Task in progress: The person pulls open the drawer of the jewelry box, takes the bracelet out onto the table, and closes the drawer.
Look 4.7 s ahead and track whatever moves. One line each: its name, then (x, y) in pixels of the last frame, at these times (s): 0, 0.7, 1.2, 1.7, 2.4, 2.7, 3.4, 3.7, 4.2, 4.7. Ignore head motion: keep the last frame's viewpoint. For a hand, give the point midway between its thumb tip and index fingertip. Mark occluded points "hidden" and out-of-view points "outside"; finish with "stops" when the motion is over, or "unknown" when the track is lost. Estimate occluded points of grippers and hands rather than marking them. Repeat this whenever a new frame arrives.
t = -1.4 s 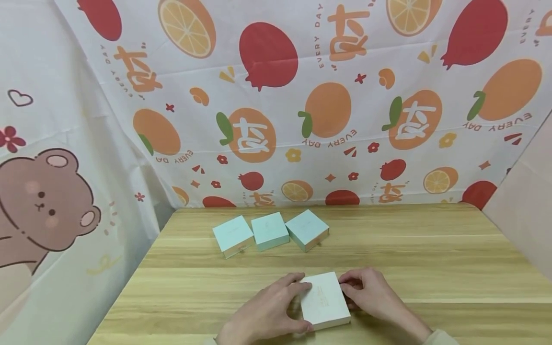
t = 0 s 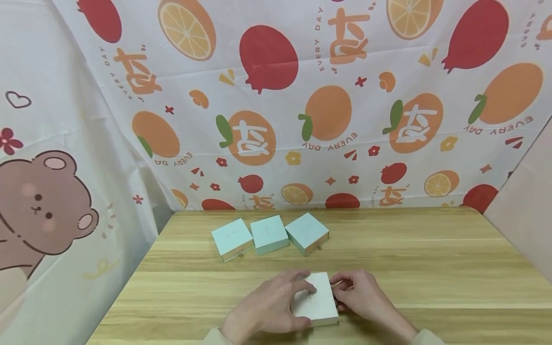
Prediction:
right hand: (317, 292) (316, 291) (314, 288) (314, 288) (314, 285) (316, 286) (323, 287) (323, 287) (325, 287) (328, 286)

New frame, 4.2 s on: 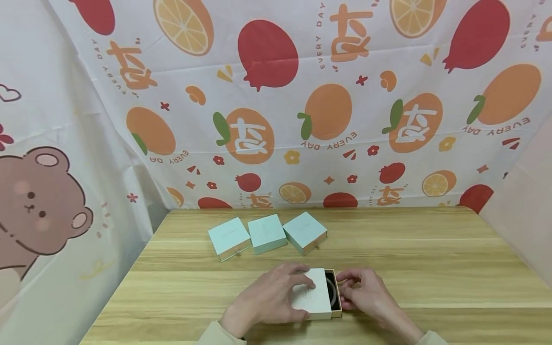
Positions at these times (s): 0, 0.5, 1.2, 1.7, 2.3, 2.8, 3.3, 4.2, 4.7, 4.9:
white jewelry box with drawer: (314, 294) (316, 294) (317, 294) (318, 294) (319, 294) (320, 294) (321, 294) (322, 294) stops
right hand: (325, 289) (328, 288) (330, 288) (332, 288) (334, 289) (337, 289) (338, 288) (342, 289) (346, 288) (347, 288)

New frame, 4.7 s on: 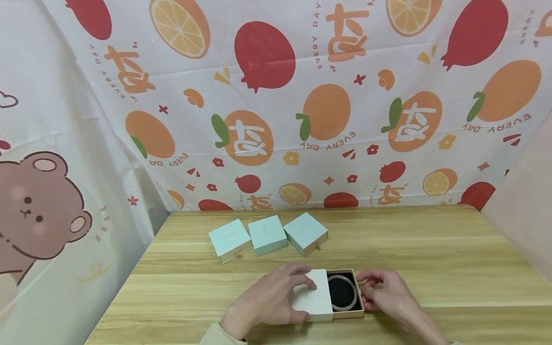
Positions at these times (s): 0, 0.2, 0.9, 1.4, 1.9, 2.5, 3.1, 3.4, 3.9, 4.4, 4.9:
silver bangle bracelet: (342, 292) (342, 292) (342, 292) (342, 292) (347, 294) (347, 289) (352, 289) (355, 284) (370, 266) (378, 264) (387, 260)
right hand: (347, 289) (349, 289) (351, 283) (339, 283) (339, 285) (340, 280) (346, 281) (351, 276) (369, 263) (379, 260) (387, 256)

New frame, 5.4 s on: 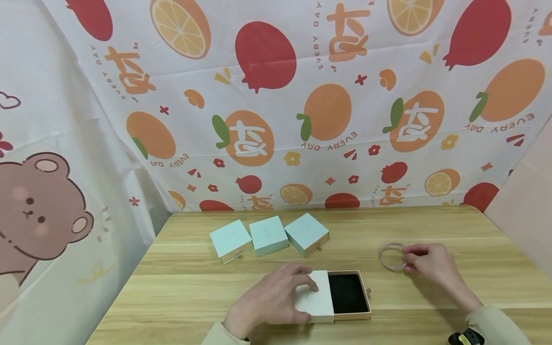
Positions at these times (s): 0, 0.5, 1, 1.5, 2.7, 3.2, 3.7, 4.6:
silver bangle bracelet: (394, 257) (405, 244) (409, 243) stops
right hand: (391, 256) (401, 246) (408, 245) (409, 246) (356, 281) (352, 291) stops

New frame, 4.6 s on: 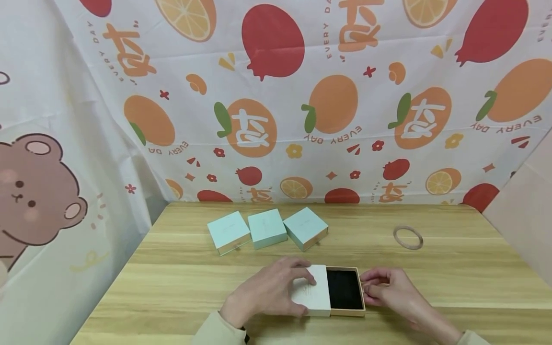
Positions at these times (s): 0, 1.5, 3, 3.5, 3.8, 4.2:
right hand: (349, 289) (344, 288) (339, 288) (337, 287) (335, 287) (333, 288)

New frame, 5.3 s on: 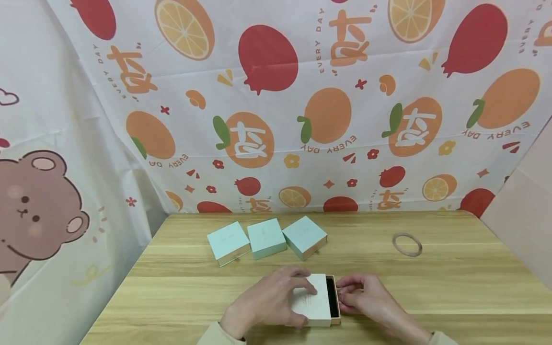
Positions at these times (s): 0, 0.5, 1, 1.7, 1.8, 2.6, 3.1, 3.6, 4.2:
right hand: (323, 296) (320, 297) (318, 298) (314, 293) (314, 293) (313, 295) (315, 294) (336, 294) (350, 294)

